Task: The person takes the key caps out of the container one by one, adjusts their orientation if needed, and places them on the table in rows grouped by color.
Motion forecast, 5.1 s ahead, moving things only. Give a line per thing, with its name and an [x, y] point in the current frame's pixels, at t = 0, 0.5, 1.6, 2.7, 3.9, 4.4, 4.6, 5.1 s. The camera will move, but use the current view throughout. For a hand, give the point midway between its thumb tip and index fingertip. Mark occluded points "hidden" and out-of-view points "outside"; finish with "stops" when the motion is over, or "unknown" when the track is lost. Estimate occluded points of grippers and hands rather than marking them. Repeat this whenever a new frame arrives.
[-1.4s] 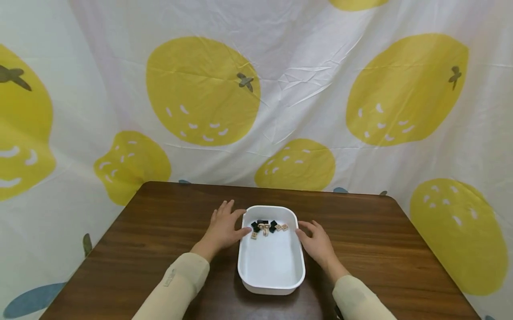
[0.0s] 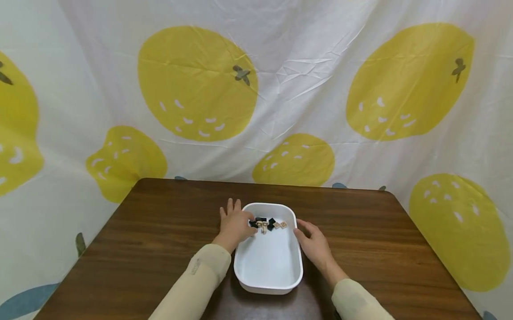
left hand: [259, 222] [256, 227] [257, 232] [257, 226] [261, 235] stops

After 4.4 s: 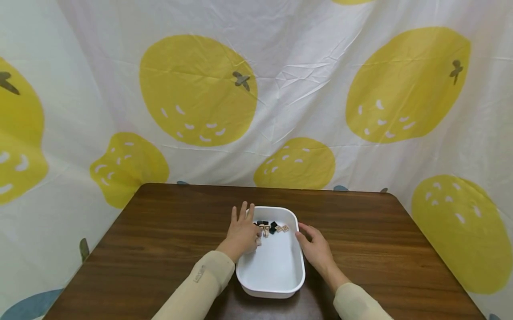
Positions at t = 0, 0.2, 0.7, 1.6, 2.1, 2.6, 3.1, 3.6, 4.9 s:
beige key cap: [258, 242] [260, 241] [261, 240] [245, 211] [206, 220] [212, 232] stops
left hand: [263, 236] [263, 238] [264, 238] [247, 208] [211, 217] [217, 228] [219, 226] [239, 210] [272, 230]

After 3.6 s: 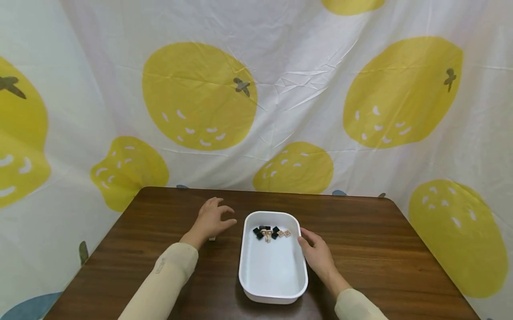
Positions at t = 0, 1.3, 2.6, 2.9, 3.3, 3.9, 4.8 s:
beige key cap: [268, 239] [268, 238] [269, 243] [268, 243] [269, 242] [262, 222] [199, 232]
left hand: [238, 214] [272, 234] [271, 238] [271, 239] [272, 238] [263, 219] [205, 229]

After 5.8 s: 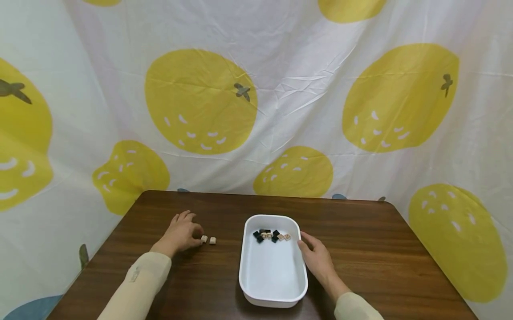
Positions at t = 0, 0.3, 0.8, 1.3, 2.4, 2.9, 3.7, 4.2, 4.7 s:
left hand: [208, 234] [209, 235] [213, 230] [249, 215] [268, 231] [265, 237] stops

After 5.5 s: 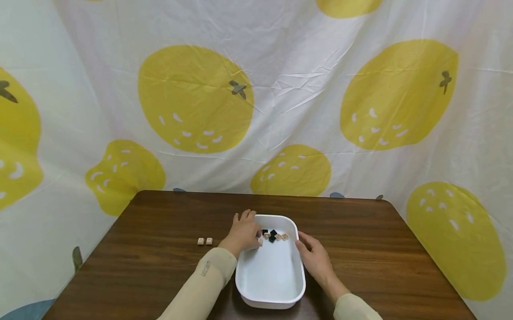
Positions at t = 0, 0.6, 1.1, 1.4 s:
beige key cap: [261, 240] [264, 236] [243, 215] hidden
left hand: [262, 238] [265, 233] [246, 214] unknown

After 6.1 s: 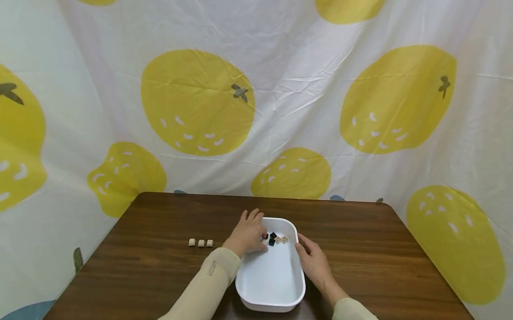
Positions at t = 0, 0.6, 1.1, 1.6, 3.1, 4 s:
beige key cap: [265, 242] [265, 242] [266, 237] [245, 215] [181, 241] [181, 241]
left hand: [267, 240] [266, 240] [268, 234] [247, 213] [188, 238] [202, 218]

